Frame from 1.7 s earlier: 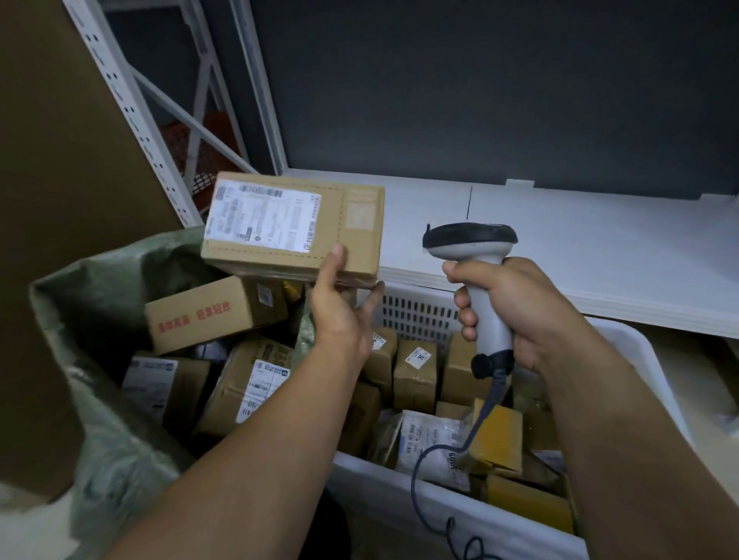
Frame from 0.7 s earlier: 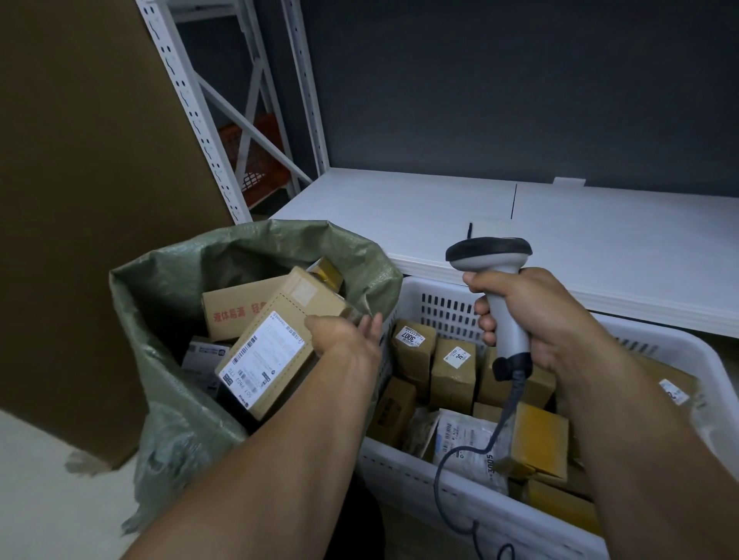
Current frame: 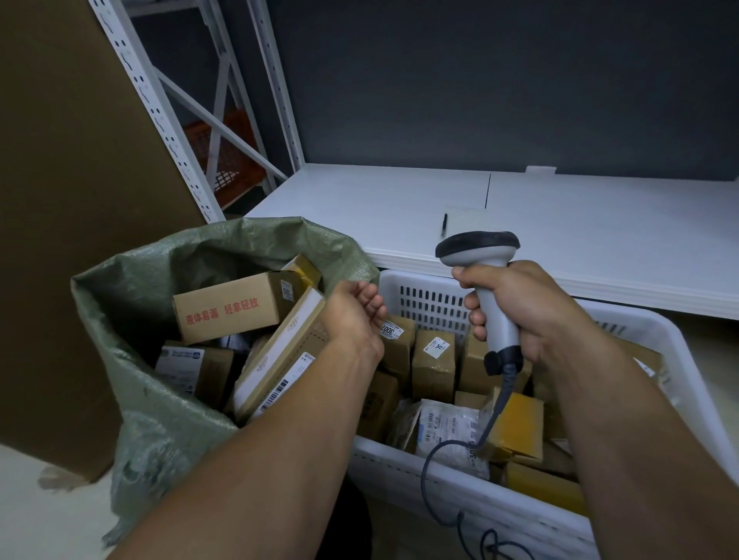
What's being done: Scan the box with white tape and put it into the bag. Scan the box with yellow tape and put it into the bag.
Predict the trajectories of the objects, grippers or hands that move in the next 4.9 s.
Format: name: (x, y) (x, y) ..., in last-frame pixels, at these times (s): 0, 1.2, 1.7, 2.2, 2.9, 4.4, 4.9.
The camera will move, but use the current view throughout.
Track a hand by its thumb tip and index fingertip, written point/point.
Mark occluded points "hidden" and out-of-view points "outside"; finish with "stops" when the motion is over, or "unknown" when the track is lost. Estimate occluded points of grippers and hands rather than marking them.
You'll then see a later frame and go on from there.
grey corded barcode scanner: (491, 289) (575, 322) (570, 320) (576, 323) (591, 312) (560, 306) (574, 293)
box with yellow tape: (515, 426) (515, 426) (508, 416) (503, 409) (507, 322) (488, 303) (496, 290)
left hand: (358, 288)/(369, 284) (520, 388)/(515, 395) unknown
right hand: (452, 272)/(458, 282) (537, 303)/(543, 315) (538, 302)/(542, 313) (542, 303)/(546, 313) (553, 289)/(556, 300) (524, 288)/(529, 289) (547, 281)/(546, 280)

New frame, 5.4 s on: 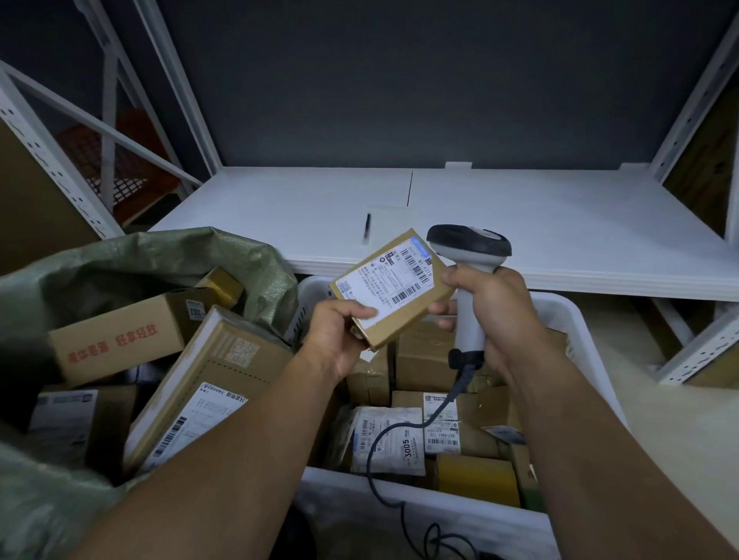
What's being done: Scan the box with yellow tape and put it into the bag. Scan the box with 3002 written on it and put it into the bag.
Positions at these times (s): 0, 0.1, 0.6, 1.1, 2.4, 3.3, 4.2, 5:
grey corded barcode scanner: (469, 286) (470, 285) (473, 287) (474, 280) (443, 296) (376, 294) (420, 311) (417, 309)
box with yellow tape: (393, 288) (393, 291) (431, 322) (375, 301) (329, 260) (143, 338) (84, 434) (84, 434)
long brown box with number sticker: (324, 347) (324, 347) (324, 347) (324, 347) (324, 347) (324, 347) (329, 348) (339, 362)
left hand: (379, 319)/(384, 284) (389, 331)/(396, 297) (414, 337)/(417, 331) (377, 332)/(363, 300) (333, 277)/(336, 271) (168, 289)/(204, 287) (344, 333)/(339, 330) (342, 384)/(329, 341)
right hand: (443, 276)/(441, 272) (444, 275)/(441, 272) (448, 276)/(448, 279) (437, 265)/(438, 268) (405, 279)/(407, 287) (336, 280)/(342, 287) (388, 296)/(392, 303) (386, 296)/(389, 304)

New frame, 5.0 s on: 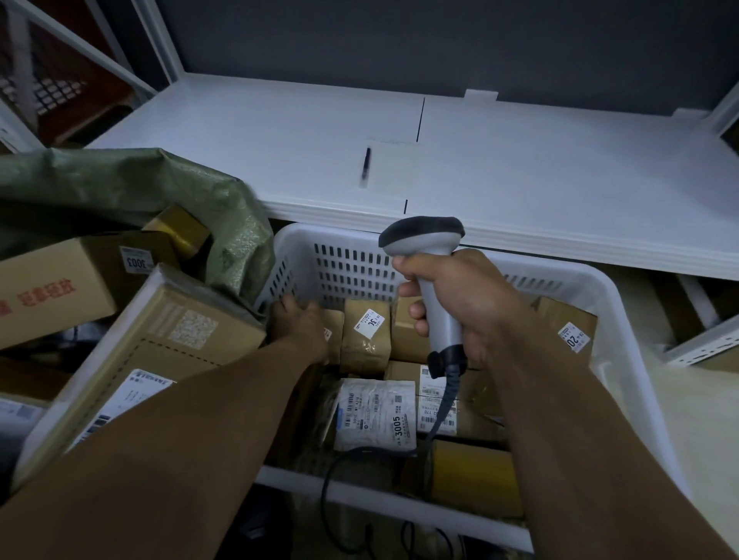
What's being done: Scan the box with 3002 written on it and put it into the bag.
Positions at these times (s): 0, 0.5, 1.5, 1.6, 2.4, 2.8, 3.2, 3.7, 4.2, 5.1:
grey corded barcode scanner: (435, 285) (451, 291) (563, 252) (558, 250) (527, 265) (502, 268) (504, 277) (520, 278) (541, 290) (509, 270)
long brown box with number sticker: (323, 333) (331, 296) (399, 234) (402, 247) (455, 227) (412, 212) (410, 210) (347, 217) (358, 223) (327, 191)
left hand: (327, 357)/(312, 305) (359, 300)/(297, 270) (291, 228)/(323, 244) (310, 227)/(327, 243) (417, 255)/(400, 248) (397, 252)/(397, 241) (400, 275)/(410, 259) (359, 311)/(354, 281) (350, 309)/(344, 272) (343, 285)/(326, 246)
right hand: (395, 264)/(397, 275) (405, 266)/(409, 275) (527, 216)/(535, 221) (528, 211)/(535, 216) (493, 231)/(501, 233) (467, 266)/(477, 255) (466, 272)/(473, 268) (469, 240)/(471, 262) (481, 250)/(495, 275) (445, 226)/(449, 246)

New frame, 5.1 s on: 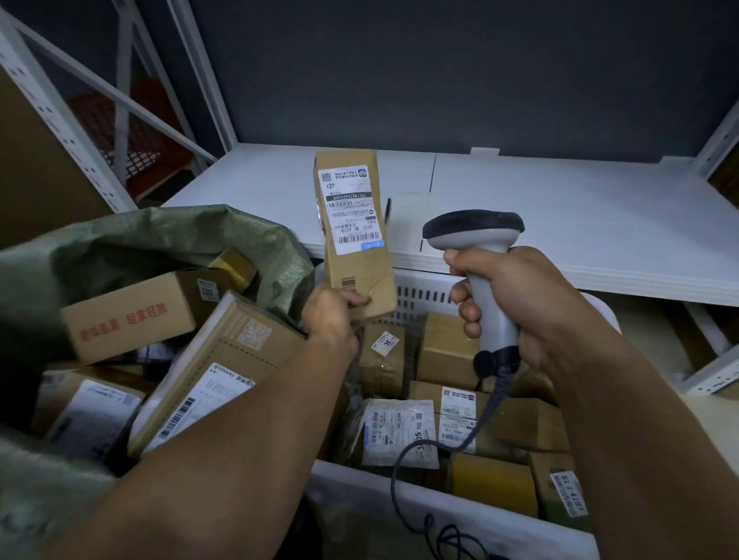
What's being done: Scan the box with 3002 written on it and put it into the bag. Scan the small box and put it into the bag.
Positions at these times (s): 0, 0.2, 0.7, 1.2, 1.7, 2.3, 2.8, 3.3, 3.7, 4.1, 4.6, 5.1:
grey corded barcode scanner: (486, 283) (459, 275) (423, 282) (423, 284) (484, 308) (551, 337) (565, 347) (609, 358) (576, 340) (528, 324) (523, 321) (508, 309)
long brown box with number sticker: (354, 233) (311, 189) (171, 260) (138, 336) stops
small brown box with red-marked label: (535, 425) (535, 425) (535, 425) (535, 425) (535, 425) (535, 425) (543, 409) (550, 411) (511, 383) (416, 315) (388, 315) (346, 255)
left hand: (369, 303)/(355, 275) (347, 261)/(329, 240) (200, 242)/(207, 236) (254, 249)/(246, 235) (406, 314)/(411, 306) (494, 369)/(493, 371) (529, 409)/(523, 403) (552, 410)/(521, 411) (479, 352)/(481, 379) (378, 290)/(394, 325) (353, 290)/(378, 320) (321, 287)/(352, 271)
right hand: (440, 254)/(445, 268) (414, 248)/(420, 262) (378, 259)/(386, 269) (382, 260)/(390, 271) (440, 283)/(447, 298) (515, 313)/(518, 326) (535, 321)/(530, 336) (575, 332)/(575, 344) (543, 314)/(538, 325) (486, 301)/(486, 314) (468, 299)/(474, 316) (460, 280)/(465, 295)

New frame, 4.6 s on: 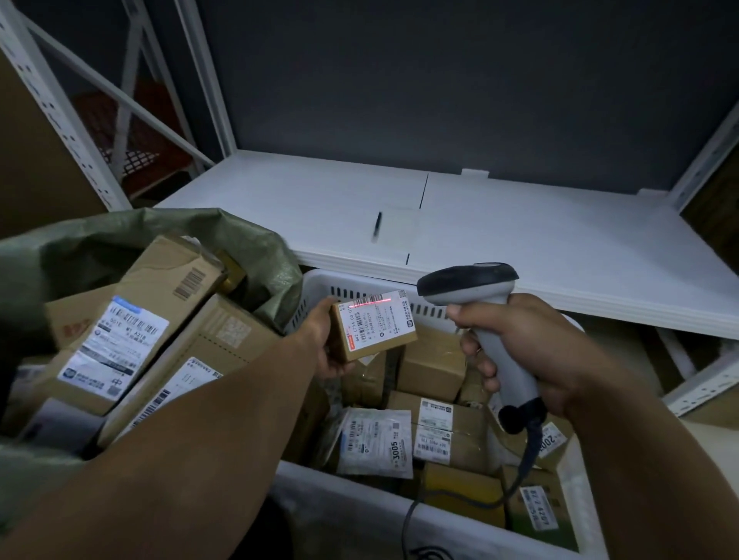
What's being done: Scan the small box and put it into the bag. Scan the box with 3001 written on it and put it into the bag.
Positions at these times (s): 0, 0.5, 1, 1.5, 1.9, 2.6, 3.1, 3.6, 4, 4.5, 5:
grey corded barcode scanner: (493, 335) (480, 323) (460, 321) (458, 317) (428, 285) (334, 268) (329, 275) (394, 298) (439, 322) (458, 319) (466, 326)
small brown box with red-marked label: (373, 324) (336, 265) (323, 264) (328, 255) (323, 230) (121, 187) (21, 449) stops
brown box with tilted 30 sticker: (364, 381) (364, 381) (364, 381) (364, 381) (364, 381) (364, 381) (364, 381) (364, 381) (364, 381) (365, 357) (365, 360)
left hand: (341, 298)/(364, 329) (310, 294)/(342, 280) (302, 293)/(333, 273) (302, 283)/(332, 270) (294, 255)/(322, 253) (69, 199)/(101, 206) (136, 229)/(157, 234) (264, 243)/(280, 240) (350, 299)/(350, 302) (388, 361)/(340, 345) (384, 366)/(336, 350)
right hand: (445, 312)/(449, 328) (437, 294)/(442, 308) (416, 297)/(415, 309) (414, 290)/(411, 299) (388, 256)/(391, 270) (286, 243)/(299, 259) (284, 254)/(297, 269) (356, 275)/(364, 288) (408, 305)/(411, 314) (431, 299)/(432, 312) (440, 305)/(440, 315)

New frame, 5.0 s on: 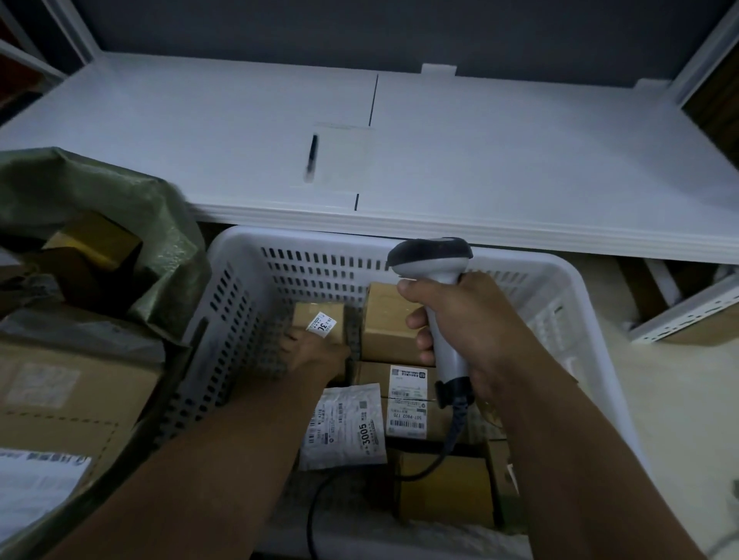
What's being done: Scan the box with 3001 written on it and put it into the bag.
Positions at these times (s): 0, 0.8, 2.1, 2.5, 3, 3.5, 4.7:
grey corded barcode scanner: (441, 311) (462, 297) (450, 275) (443, 273) (424, 274) (440, 274) (445, 325)
brown box with tilted 30 sticker: (318, 335) (359, 297) (332, 221) (333, 215) (311, 200) (242, 216) (249, 214)
left hand: (340, 341)/(279, 329) (349, 348)/(312, 245) (307, 278)/(305, 231) (321, 258)/(329, 237) (353, 266)/(338, 238) (281, 292)/(259, 252) (285, 283)/(253, 253)
right hand: (402, 283)/(402, 296) (420, 254)/(420, 271) (419, 230)/(420, 221) (403, 249)/(400, 245) (381, 262)/(387, 238) (368, 196)/(370, 247) (355, 244)/(380, 295)

